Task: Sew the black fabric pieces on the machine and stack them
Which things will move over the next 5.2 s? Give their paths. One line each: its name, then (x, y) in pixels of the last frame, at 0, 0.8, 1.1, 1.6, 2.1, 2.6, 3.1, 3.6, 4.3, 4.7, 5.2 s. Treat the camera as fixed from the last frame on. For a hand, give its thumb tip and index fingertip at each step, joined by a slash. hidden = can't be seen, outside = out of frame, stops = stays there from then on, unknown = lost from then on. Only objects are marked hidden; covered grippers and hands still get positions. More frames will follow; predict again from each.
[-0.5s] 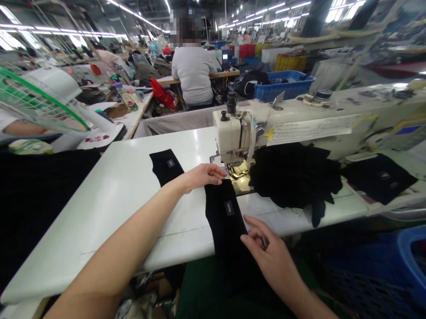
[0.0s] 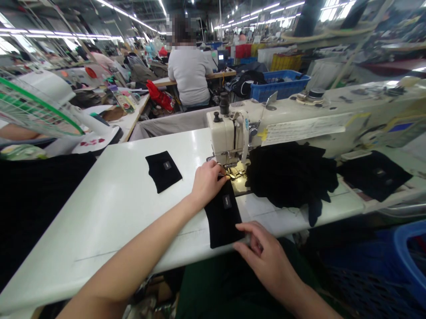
black fabric piece with label: (222, 214) (221, 210) (222, 212) (223, 209) (222, 202) (221, 192) (217, 179) (215, 170) (209, 159) (206, 158) (185, 158)
small thread snips: (253, 243) (257, 253) (258, 252) (257, 248) (260, 258) hidden hidden hidden hidden hidden (417, 175)
left hand: (225, 176)/(224, 177) (225, 178)/(227, 179) (225, 178)/(227, 178) (223, 178)/(226, 175) (230, 248)/(244, 234) (231, 234)/(242, 223) (230, 214)/(238, 207) (226, 198)/(232, 193) (222, 181)/(229, 179) (222, 181)/(228, 175) (198, 178)/(202, 170)
right hand: (240, 239)/(236, 230) (247, 235)/(235, 229) (249, 235)/(237, 227) (248, 232)/(237, 226) (254, 241)/(240, 230) (249, 229)/(239, 224) (245, 210)/(235, 205) (242, 209)/(234, 203) (280, 191)/(269, 182) (288, 169)/(286, 168) (379, 145)/(375, 146)

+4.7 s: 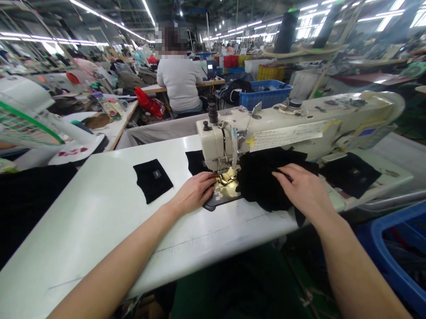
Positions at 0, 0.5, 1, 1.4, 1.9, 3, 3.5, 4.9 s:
black fabric piece with label: (198, 166) (177, 166) (145, 175) stops
black fabric piece with label: hidden (328, 160) (223, 223) (212, 231) (219, 224) (216, 219) (216, 216) (212, 189)
small thread snips: hidden (381, 175) (249, 278) (248, 228) (254, 248) (250, 257) (246, 253) hidden
left hand: (214, 188)/(220, 181) (191, 186)/(194, 177) (210, 198)/(224, 216) (210, 212)/(217, 211) (217, 185)/(216, 183) (218, 185)/(221, 184) (216, 185)/(219, 182) (227, 225)/(231, 214)
right hand: (277, 173)/(275, 172) (349, 150)/(347, 150) (238, 248)/(224, 237) (235, 227)/(231, 228) (237, 242)/(235, 240) (243, 240)/(233, 237) (244, 237)/(232, 236) (275, 193)/(264, 183)

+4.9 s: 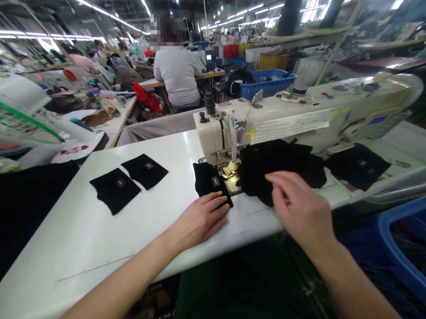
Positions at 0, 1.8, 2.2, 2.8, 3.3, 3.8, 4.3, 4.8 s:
black fabric piece with label: (211, 184) (198, 160) (196, 159) (166, 177) stops
black fabric piece with label: hidden hidden hidden (240, 231) (240, 234) (213, 230) (219, 221) (216, 214)
small thread snips: hidden hidden hidden (274, 270) (311, 223) (257, 256) (255, 254) (253, 252)
left hand: (227, 220)/(232, 209) (216, 183)/(222, 178) (212, 173)/(215, 170) (219, 210)/(224, 208) (214, 221)/(214, 221) (209, 175)/(212, 178) (218, 195)/(221, 184) (218, 188)/(223, 180)

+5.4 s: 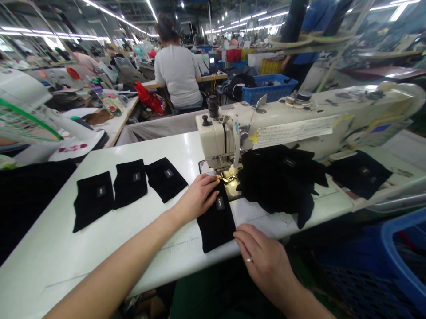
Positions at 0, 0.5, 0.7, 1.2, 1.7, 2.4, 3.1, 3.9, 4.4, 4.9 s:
black fabric piece with label: (216, 219) (215, 214) (214, 204) (214, 203) (212, 192) (207, 177) (201, 166) (198, 163) (177, 163) (163, 171)
black fabric piece with label: hidden hidden hidden hidden hidden (282, 172) (290, 168) (271, 221) (256, 263) (223, 275)
small thread snips: (249, 260) (249, 255) (251, 263) hidden hidden hidden hidden hidden (289, 243) (263, 251)
left hand: (218, 190)/(224, 183) (216, 190)/(222, 182) (224, 222)/(231, 215) (229, 244)/(234, 233) (228, 229)/(232, 216) (221, 206)/(226, 198) (219, 192)/(221, 187) (216, 185)/(221, 182) (185, 185)/(191, 177) (235, 230)/(241, 239)
right hand: (242, 239)/(232, 236) (247, 240)/(232, 232) (256, 250)/(233, 232) (252, 241)/(232, 231) (268, 162)/(274, 159) (289, 149)/(289, 157) (308, 149)/(302, 147) unknown

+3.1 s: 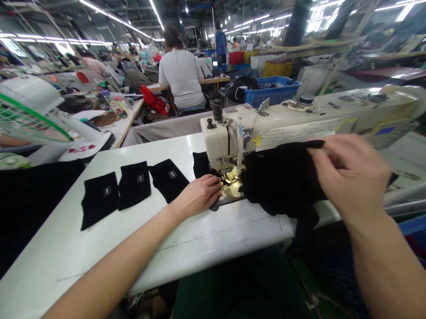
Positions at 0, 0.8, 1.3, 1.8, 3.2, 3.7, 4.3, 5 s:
black fabric piece with label: (204, 167) (202, 164) (182, 164) (169, 171) stops
black fabric piece with label: (293, 170) (274, 222) (258, 262) (226, 274) (210, 262) (219, 251) (219, 237) (223, 233)
small thread snips: hidden hidden (292, 243) (266, 252) (262, 248) (252, 250) (262, 268) (262, 272)
left hand: (222, 193)/(224, 187) (220, 186)/(224, 183) (189, 185)/(195, 178) (239, 230)/(244, 239) (198, 203)/(199, 215) (223, 210)/(224, 204) (218, 187)/(217, 190) (222, 194)/(224, 193)

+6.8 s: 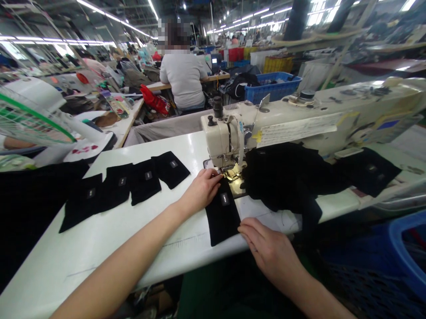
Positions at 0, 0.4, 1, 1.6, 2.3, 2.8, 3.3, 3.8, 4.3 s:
black fabric piece with label: (222, 213) (222, 201) (218, 187) (212, 173) (205, 163) (203, 161) (185, 158) (178, 161) (178, 161)
black fabric piece with label: hidden hidden hidden hidden (319, 164) (339, 150) (367, 131) (243, 232) (229, 228)
left hand: (219, 184)/(225, 178) (232, 249)/(242, 236) (232, 227)/(237, 215) (225, 204)/(231, 196) (222, 187)/(226, 183) (221, 184)/(225, 180) (198, 177)/(203, 172) (240, 202)/(241, 211) (221, 209)/(233, 203)
right hand: (253, 237)/(237, 233) (263, 247)/(239, 230) (248, 221)/(233, 212) (254, 225)/(235, 211) (348, 158)/(344, 143) unknown

